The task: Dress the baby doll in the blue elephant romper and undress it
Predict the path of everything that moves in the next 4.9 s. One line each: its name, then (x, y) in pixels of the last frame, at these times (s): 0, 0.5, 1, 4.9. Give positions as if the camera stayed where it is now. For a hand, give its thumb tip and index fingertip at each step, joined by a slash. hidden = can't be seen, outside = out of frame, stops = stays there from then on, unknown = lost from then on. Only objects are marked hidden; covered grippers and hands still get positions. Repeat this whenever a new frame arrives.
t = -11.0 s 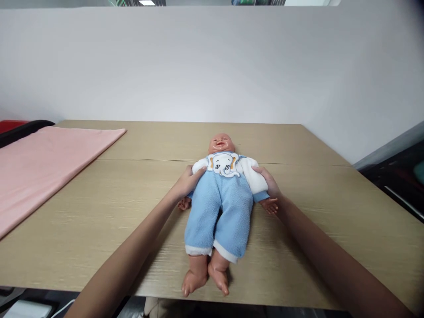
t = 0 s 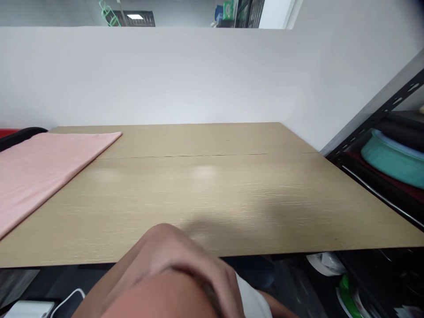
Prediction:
baby doll in white clothes: hidden hidden (207, 236) (200, 163)

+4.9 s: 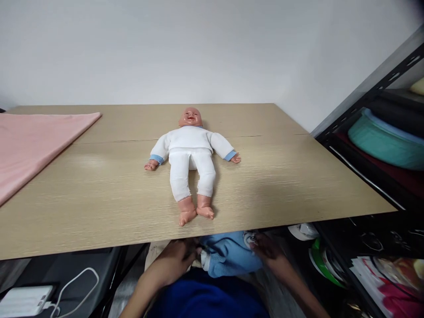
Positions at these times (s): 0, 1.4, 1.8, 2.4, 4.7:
blue elephant romper: (229, 254) (201, 172) (201, 177) (199, 188) (199, 221)
left hand: (199, 250)/(203, 246) (189, 147)/(187, 141) (190, 187)/(181, 181) (175, 204)/(189, 189) (180, 224)/(180, 220)
right hand: (251, 243)/(250, 245) (211, 164)/(211, 147) (208, 152)/(206, 155) (201, 171)/(193, 173) unknown

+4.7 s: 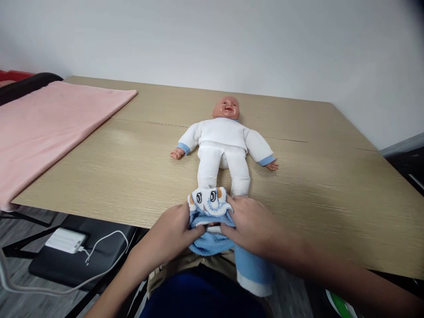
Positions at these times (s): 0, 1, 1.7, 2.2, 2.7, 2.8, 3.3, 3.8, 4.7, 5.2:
blue elephant romper: (222, 228) (221, 209) (223, 184) (221, 194) (231, 195) (232, 197) (236, 198) (232, 198) (237, 191) (244, 192)
left hand: (201, 225)/(201, 221) (197, 194)/(199, 182) (205, 182)/(204, 172) (197, 179)/(197, 173) (236, 189)/(226, 175) (238, 179)/(229, 171) (234, 200)/(234, 171) (239, 187)/(236, 182) (241, 215)/(229, 210) (237, 197)/(239, 192)

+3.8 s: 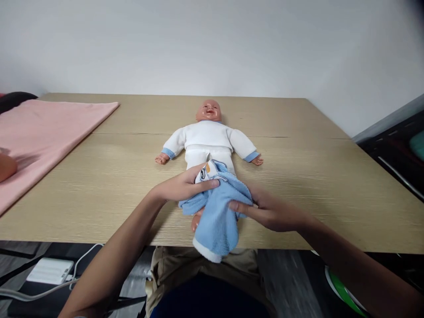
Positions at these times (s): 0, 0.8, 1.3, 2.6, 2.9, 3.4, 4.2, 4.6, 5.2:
blue elephant romper: (217, 201) (221, 193) (231, 193) (226, 199) (224, 191) (211, 201) (210, 168) (210, 165) (212, 170)
left hand: (223, 189)/(222, 185) (224, 218)/(216, 213) (224, 199)/(226, 194) (220, 208)/(226, 197) (227, 206)/(217, 199) (184, 207)/(183, 200) (189, 149)/(185, 152) (196, 139)/(188, 144) (185, 173)/(193, 160)
right hand: (226, 207)/(222, 203) (227, 213)/(217, 191) (240, 200)/(240, 192) (241, 210)/(241, 192) (239, 199)/(238, 192) (240, 182)/(239, 183) (230, 143)/(234, 144) (220, 141)/(223, 143) (235, 164)/(232, 163)

